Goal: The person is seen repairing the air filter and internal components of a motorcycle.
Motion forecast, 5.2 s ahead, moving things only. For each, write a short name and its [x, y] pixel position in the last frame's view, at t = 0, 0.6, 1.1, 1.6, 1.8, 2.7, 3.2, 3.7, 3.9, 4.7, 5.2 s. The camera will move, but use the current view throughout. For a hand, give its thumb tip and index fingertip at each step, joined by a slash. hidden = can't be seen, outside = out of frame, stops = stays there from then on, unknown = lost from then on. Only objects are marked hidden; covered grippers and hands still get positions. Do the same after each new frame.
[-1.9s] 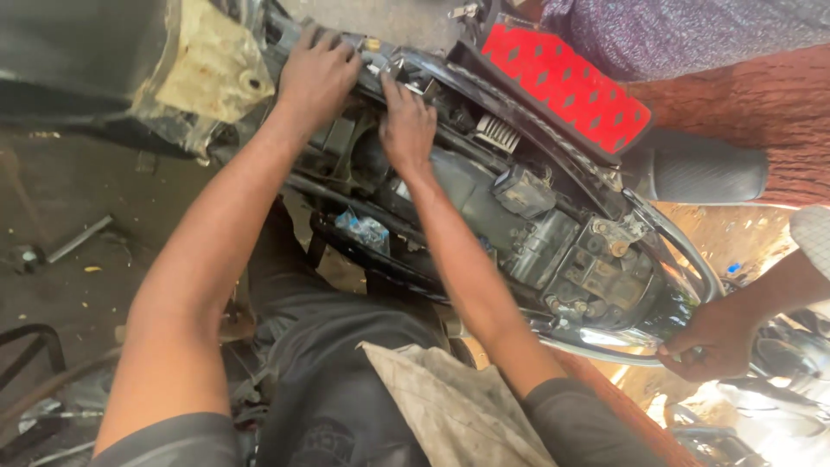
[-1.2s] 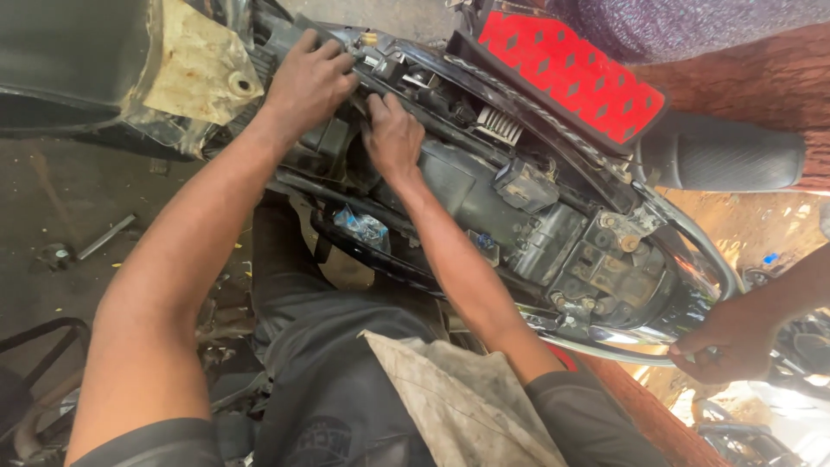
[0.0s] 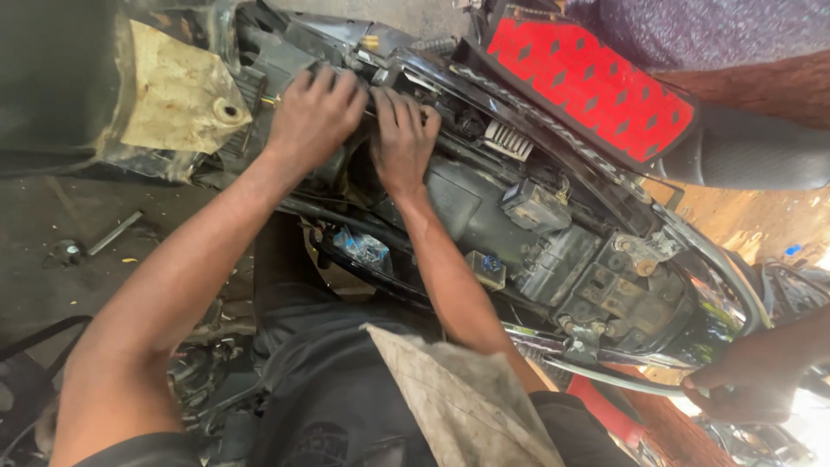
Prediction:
dusty black plastic air filter cover: [327, 174] [327, 174] [327, 174] [327, 174] [327, 174] [353, 150] [354, 138] [340, 147] [341, 146] [346, 140] [316, 156]
left hand: [347, 104]/[346, 98] [337, 84]/[341, 66] [337, 96]/[342, 69] [338, 85]/[354, 58] [334, 77]/[358, 59] [355, 132]/[352, 103] [347, 133]/[359, 117] [356, 130]/[360, 106] [359, 128]/[362, 106] [348, 128]/[366, 116] [322, 172]/[304, 155]
right hand: [379, 120]/[379, 85] [373, 124]/[384, 84] [377, 127]/[383, 85] [379, 122]/[383, 85] [382, 123]/[384, 85] [381, 145]/[371, 123] [381, 159]/[391, 124] [373, 146]/[396, 134] [381, 144]/[399, 131] [374, 173]/[406, 134] [392, 174]/[430, 146]

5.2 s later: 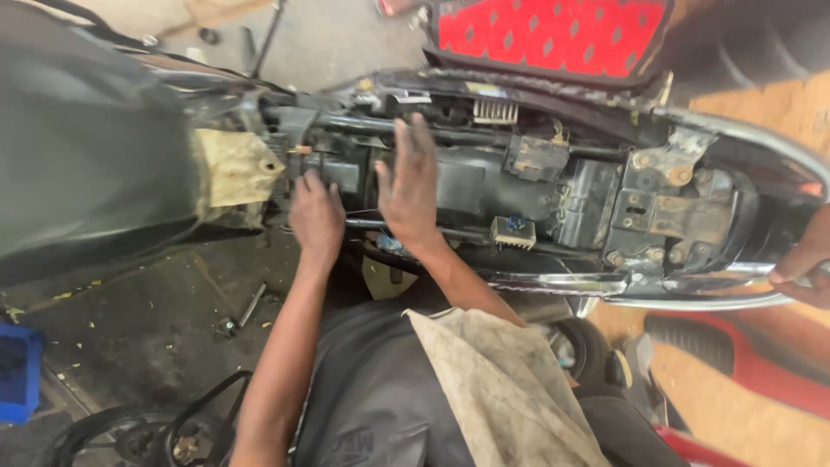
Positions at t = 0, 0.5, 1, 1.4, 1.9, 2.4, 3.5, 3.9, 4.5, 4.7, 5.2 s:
dusty black plastic air filter cover: [333, 175] [339, 174] [366, 152] [529, 221] [567, 228] [545, 181] stops
left hand: [336, 185]/[317, 175] [326, 185]/[320, 177] [361, 161]/[350, 156] [517, 227]/[512, 220] [414, 252]/[409, 244] [337, 180]/[338, 173] [345, 160]/[343, 157] [346, 116]/[328, 85] [346, 101]/[343, 78] [342, 92]/[344, 85] [347, 103]/[347, 95]
right hand: [377, 163]/[395, 124] [392, 174]/[388, 137] [399, 195]/[417, 146] [523, 252]/[552, 209] [562, 221]/[590, 192] [391, 184]/[373, 176] [371, 145]/[361, 133] [375, 121]/[368, 78] [386, 124]/[377, 82] [381, 117]/[375, 106] [381, 112]/[383, 106]

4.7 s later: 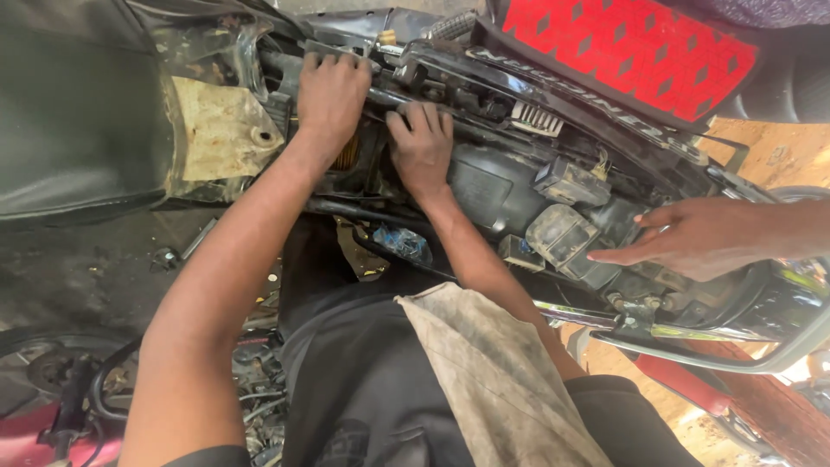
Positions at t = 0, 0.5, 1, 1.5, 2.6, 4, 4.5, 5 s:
left hand: [352, 79]/[355, 70] [356, 93]/[357, 82] [355, 103]/[364, 80] [343, 116]/[349, 102] [333, 86]/[339, 60] [347, 102]/[346, 85] [352, 95]/[356, 76] [357, 103]/[356, 97]
right hand: [397, 123]/[393, 113] [396, 116]/[403, 115] [405, 129]/[401, 118] [392, 146]/[388, 118] [388, 141]/[389, 82] [395, 120]/[379, 83] [386, 126]/[372, 88] [390, 126]/[384, 101]

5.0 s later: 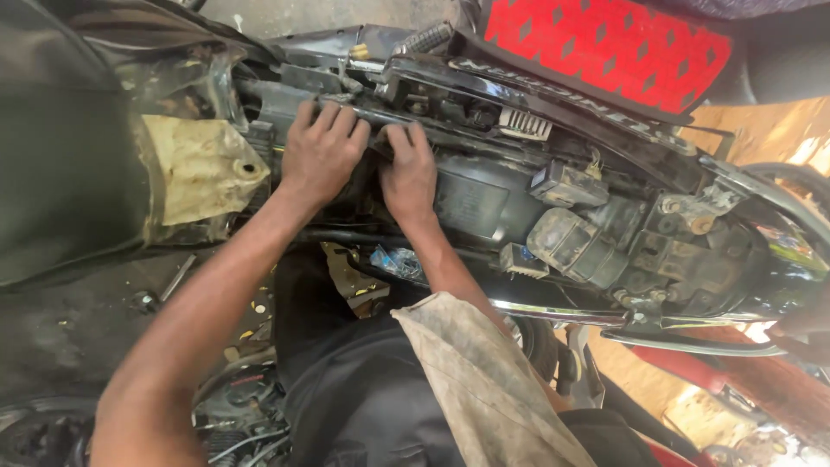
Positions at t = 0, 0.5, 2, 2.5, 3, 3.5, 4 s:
left hand: [357, 139]/[356, 133] [350, 121]/[352, 105] [277, 283]/[240, 279] [257, 241]/[226, 248] [254, 231]/[216, 264] [256, 234]/[215, 268] [248, 237]/[218, 254]
right hand: [390, 159]/[385, 136] [395, 148]/[396, 104] [341, 182]/[352, 137] [298, 256]/[291, 236] [303, 233]/[296, 221] [305, 240]/[298, 233] [290, 212]/[282, 201]

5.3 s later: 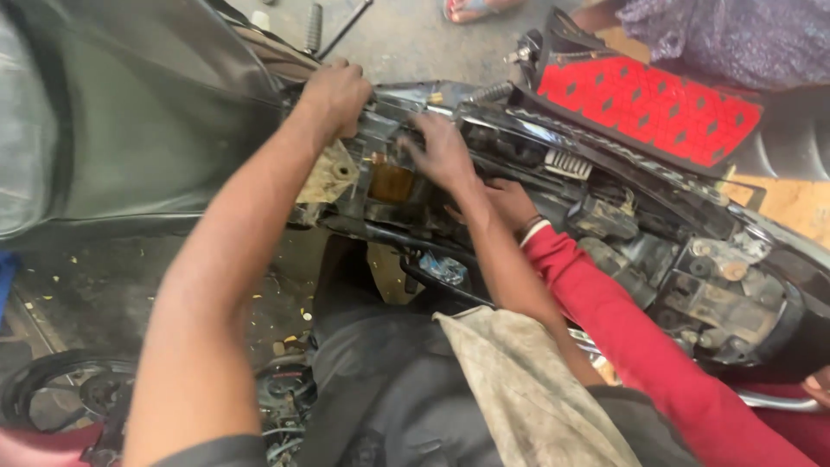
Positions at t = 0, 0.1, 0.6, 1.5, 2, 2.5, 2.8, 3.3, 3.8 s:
left hand: [346, 120]/[354, 103] [347, 120]/[356, 104] [358, 131]/[364, 122] [372, 117]/[374, 113] [371, 126]/[377, 116] [382, 122]/[383, 119] [390, 129]/[379, 121] [388, 123]/[378, 126] [387, 114]/[384, 122]
right hand: [401, 143]/[404, 113] [400, 161]/[405, 118] [383, 159]/[396, 118] [394, 173]/[417, 112] [408, 168]/[412, 113] [434, 156]/[433, 111] [425, 143]/[419, 111] [424, 144]/[416, 110] [456, 157]/[405, 160]

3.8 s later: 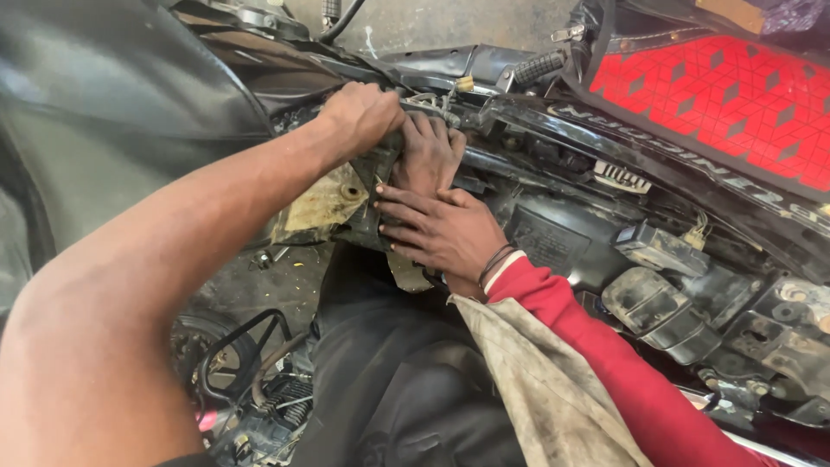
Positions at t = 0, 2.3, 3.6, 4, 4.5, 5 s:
dusty black plastic air filter cover: [660, 314] [660, 314] [550, 293] [496, 262] [477, 319] [337, 376]
stained beige rag: [545, 387] [545, 387] [545, 387] [545, 387] [545, 387] [619, 372]
left hand: [383, 119]/[381, 128] [362, 114]/[367, 98] [503, 341]/[507, 306] [504, 281]/[518, 243] [482, 344]/[480, 282] [276, 357]/[370, 323]
right hand: [445, 191]/[387, 193] [559, 355]/[548, 315] [632, 338]/[675, 320] [598, 314]/[631, 301] [572, 414]/[578, 350] [399, 371]/[408, 302]

